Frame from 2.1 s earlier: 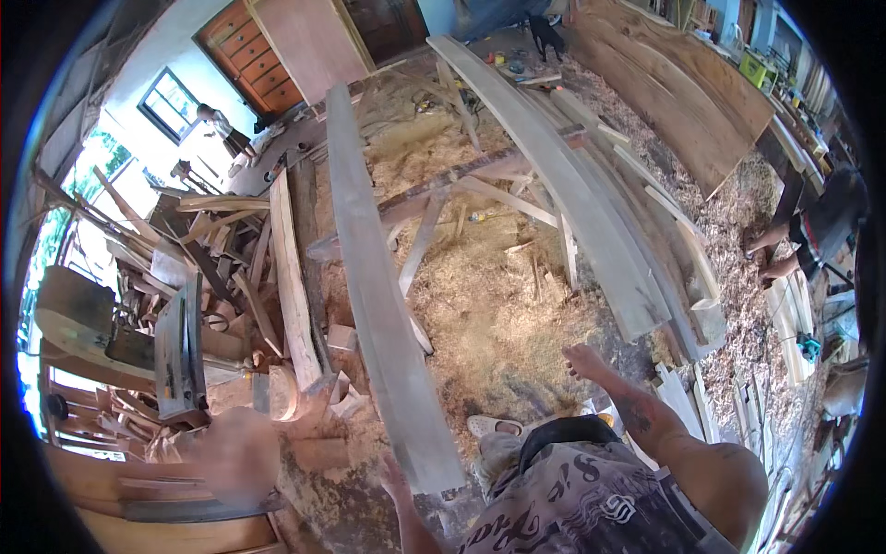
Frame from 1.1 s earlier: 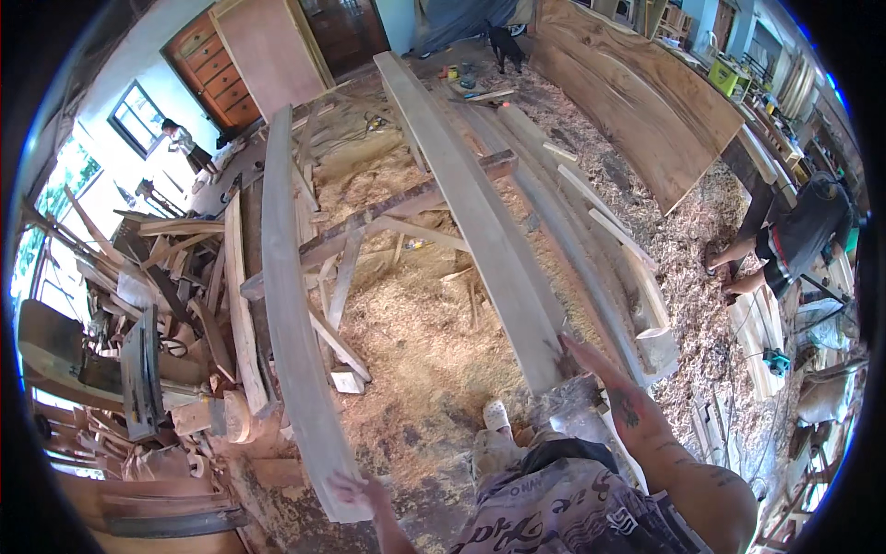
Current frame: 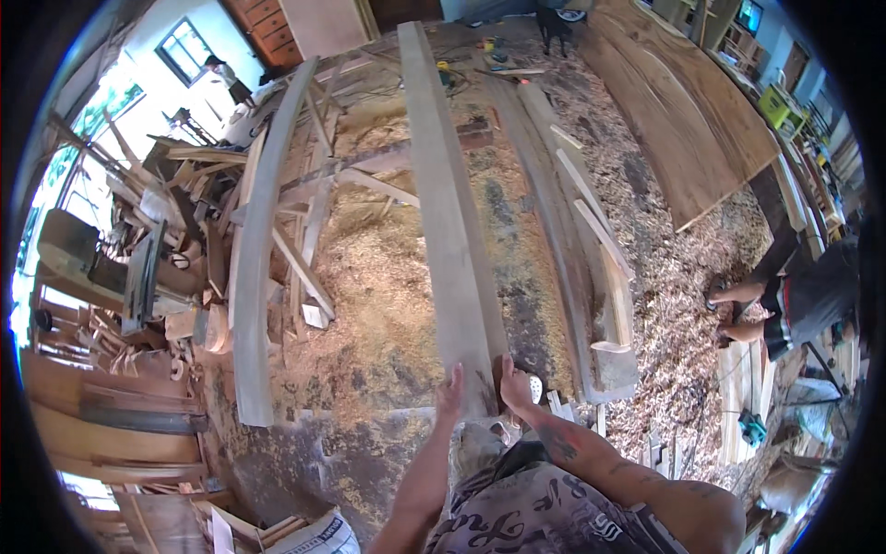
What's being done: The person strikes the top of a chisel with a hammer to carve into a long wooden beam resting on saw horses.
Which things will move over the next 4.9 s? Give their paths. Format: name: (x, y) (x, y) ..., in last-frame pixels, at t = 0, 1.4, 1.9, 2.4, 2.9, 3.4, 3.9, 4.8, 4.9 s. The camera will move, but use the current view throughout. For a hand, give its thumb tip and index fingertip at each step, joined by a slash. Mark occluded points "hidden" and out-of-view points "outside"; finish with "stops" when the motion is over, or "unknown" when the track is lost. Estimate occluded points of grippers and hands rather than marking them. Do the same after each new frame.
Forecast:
long wooden beam with notched end: (446, 208) (429, 236) (413, 191) (415, 165) (402, 199) stops
claw hammer with orange and black handle: (526, 84) (526, 84) (526, 84) (526, 84) (526, 84) (526, 84) (526, 84) (517, 93) (512, 96)
left hand: (460, 386)/(453, 371) (437, 414)/(428, 403) (425, 400)/(426, 408) (445, 403)/(424, 417) (393, 115)/(382, 120) (388, 124)/(389, 147) (355, 119)/(350, 124) (473, 55)/(472, 56) (478, 70)/(474, 71)
right hand: (505, 355)/(502, 377) (639, 324)/(632, 326) (648, 437)/(643, 447) (620, 221)/(624, 231) (610, 204)/(611, 211) (579, 118)/(584, 126) (532, 102)/(533, 104) (511, 94)/(515, 93) (509, 95)/(513, 96)

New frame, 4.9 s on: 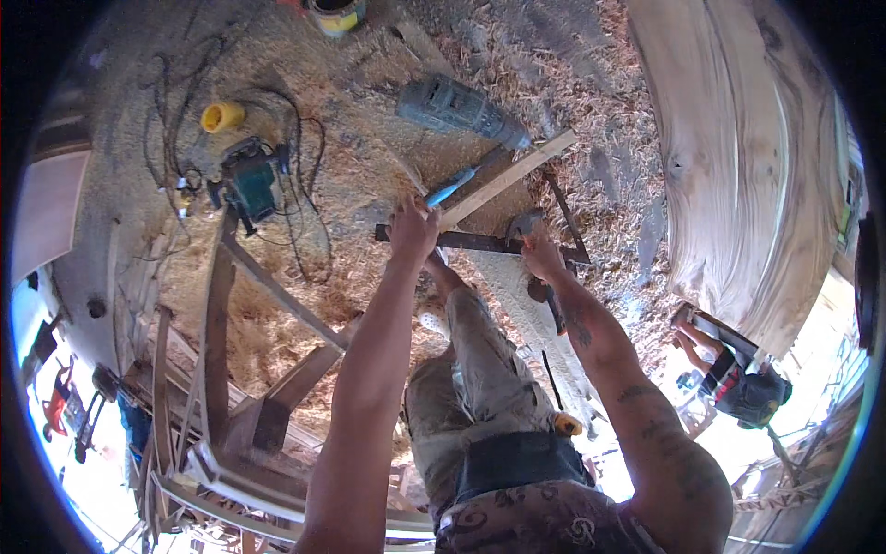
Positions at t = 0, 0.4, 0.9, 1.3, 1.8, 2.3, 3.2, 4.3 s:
long wooden beam with notched end: (284, 496) (284, 496) (284, 496) (284, 496) (284, 496) (373, 505) (392, 496) (348, 547)
claw hammer with orange and black handle: (540, 263) (541, 248) (586, 247) (363, 281) (142, 442) (174, 457) (191, 435) (104, 121)
blue-handled chisel: (460, 180) (452, 189) (269, 474) outside (395, 530) (482, 479) hidden (369, 544)
left hand: (439, 210)/(416, 194) (458, 200)/(438, 190) (277, 523)/(240, 476) outside (383, 525)/(392, 525) (450, 511)/(461, 484) (462, 506)/(454, 492) (347, 543)/(361, 539)
right hand: (529, 248)/(533, 231) (532, 250)/(534, 233) (552, 249)/(566, 244) (299, 268)/(330, 244) (167, 436)/(157, 411) (192, 434)/(190, 430) (206, 406)/(201, 410) (132, 105)/(132, 84)

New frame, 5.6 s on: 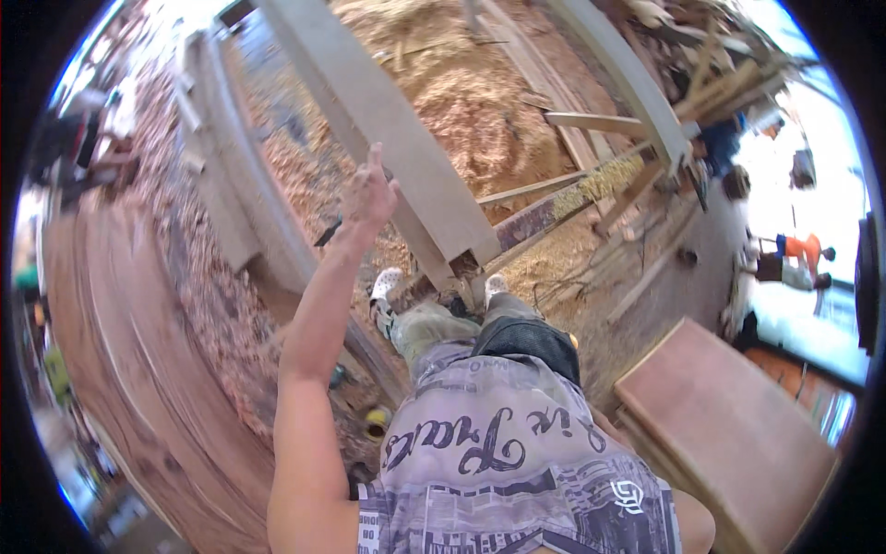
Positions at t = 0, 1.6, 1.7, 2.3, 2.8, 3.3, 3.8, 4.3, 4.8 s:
claw hammer with orange and black handle: hidden (600, 368) (599, 365) (622, 363) (623, 368) (576, 354) (463, 398) (455, 403) (506, 400)
blue-handled chisel: (339, 224) (436, 237) (434, 240) (433, 247) (436, 248) (438, 359) hidden hidden hidden
left hand: (395, 188)/(374, 150) (486, 245)/(467, 228) (482, 247)/(462, 225) (461, 230)/(455, 254) (465, 231)/(458, 254) (459, 356)/(443, 361) (422, 489)/(418, 484) (453, 496)/(449, 492) (450, 498)/(446, 493)
right hand: (576, 381)/(579, 393) (591, 362)/(593, 368) (591, 362)/(593, 367) (616, 355)/(621, 349) (613, 364)/(623, 331) (548, 364)/(558, 340) (487, 407)/(471, 397) (482, 411)/(472, 395) (521, 415)/(521, 397)

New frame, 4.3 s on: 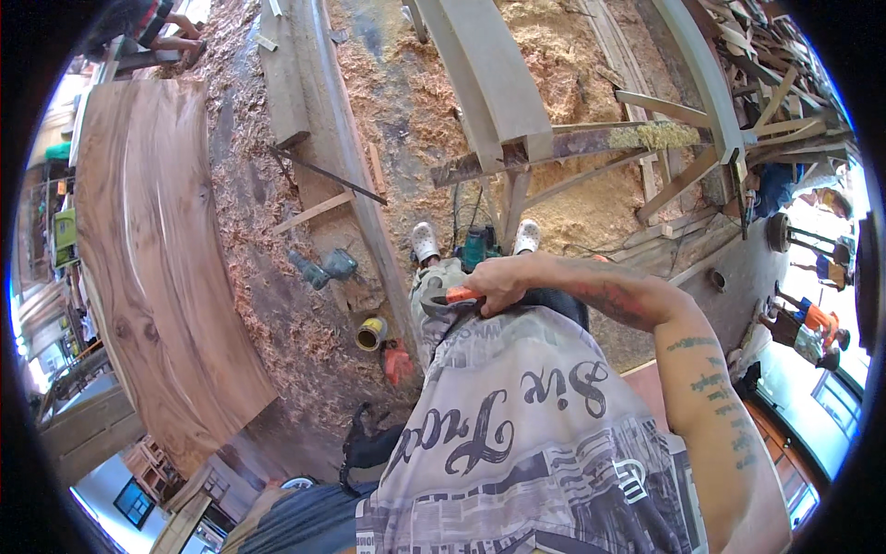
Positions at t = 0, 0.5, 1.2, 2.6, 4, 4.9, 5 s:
claw hammer with orange and black handle: (464, 296) (519, 307) (589, 352) (621, 307) (634, 141) (729, 106) (808, 157)
blue-handled chisel: hidden hidden (428, 319) (519, 107) (519, 128) (517, 117) (526, 117)
left hand: (424, 413)/(421, 408) (421, 410)/(418, 404) (435, 332)/(424, 322) (546, 112)/(549, 111) (547, 139)/(533, 142) (543, 130)/(539, 128) (549, 132)/(543, 131)
right hand: (489, 313)/(484, 295) (530, 327)/(534, 312) (569, 370)/(581, 374) (604, 295)/(606, 295) (619, 165)/(634, 107) (699, 120)/(701, 81) (712, 132)/(709, 98)

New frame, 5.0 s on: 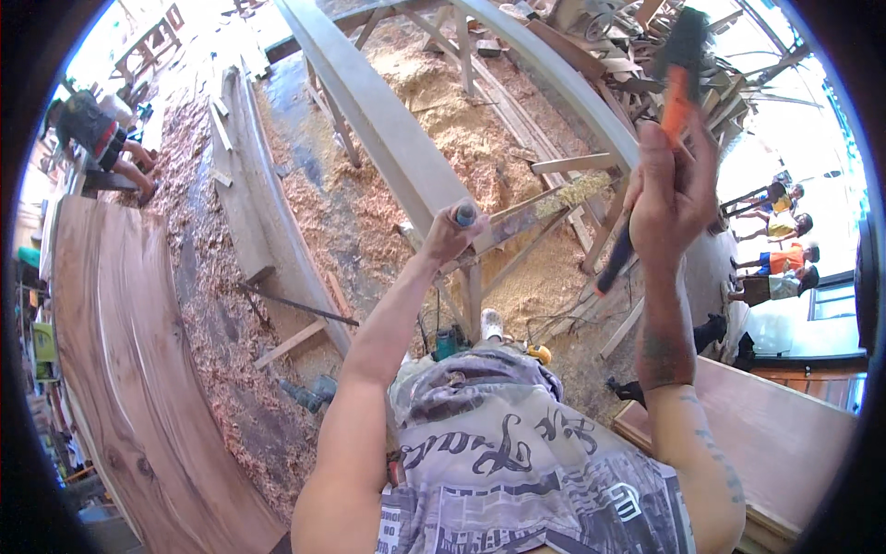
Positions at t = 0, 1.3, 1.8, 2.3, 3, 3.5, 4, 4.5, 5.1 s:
claw hammer with orange and black handle: (664, 145) (592, 128) (541, 172) (537, 266) (573, 312) (576, 308) (550, 303) (568, 279) (683, 248)
blue-handled chisel: (464, 216) (454, 219) (456, 218) (431, 233) (491, 272) (485, 273) (492, 258) (487, 242) (486, 234)
left hand: (485, 222)/(479, 223) (477, 222)/(466, 226) (477, 222)/(468, 223) (429, 191)/(424, 203) (523, 274)/(520, 272) (516, 275)/(510, 274) (514, 250)/(506, 252) (507, 236)/(498, 239) (502, 224)/(494, 229)
right hand: (593, 173)/(584, 150) (549, 176)/(552, 138) (522, 204)/(525, 165) (530, 261)/(534, 230) (565, 318)/(573, 284) (571, 310)/(577, 283) (552, 295)/(557, 309) (561, 279)/(563, 286) (657, 239)/(632, 251)

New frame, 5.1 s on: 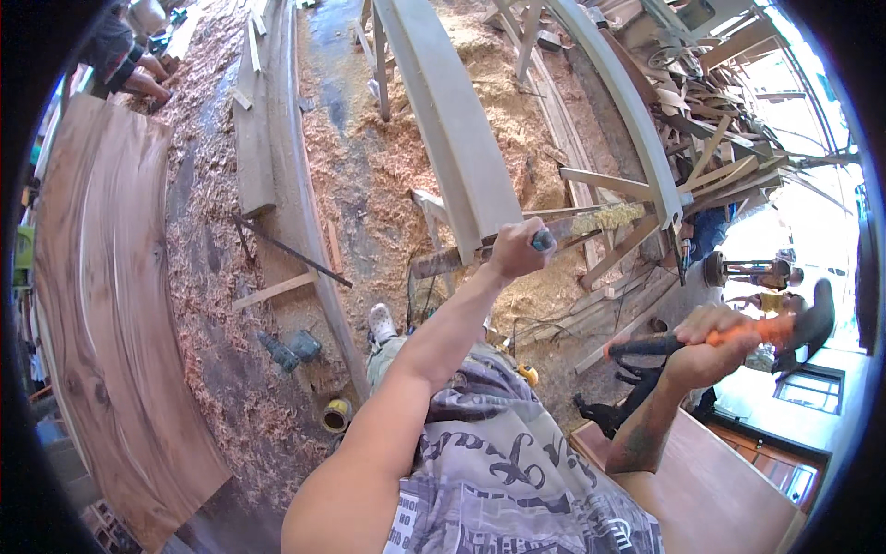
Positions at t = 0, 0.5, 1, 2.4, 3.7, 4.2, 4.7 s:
claw hammer with orange and black handle: (727, 337) (688, 310) (612, 299) (600, 315) (575, 283) (569, 269) (602, 335)
blue-handled chisel: (532, 241) (540, 240) (525, 185) (525, 258) (524, 229) (504, 191) (524, 287)
left hand: (550, 236)/(541, 239) (554, 237)/(545, 236) (541, 195)/(538, 197) (546, 259)/(537, 257) (550, 237)/(538, 237) (517, 192)/(514, 194) (554, 302)/(554, 299)
right hand: (710, 321)/(681, 319) (685, 287)/(658, 303) (619, 287)/(605, 315) (589, 325)/(586, 320) (574, 271)/(569, 284) (564, 256)/(566, 281) (604, 322)/(590, 345)

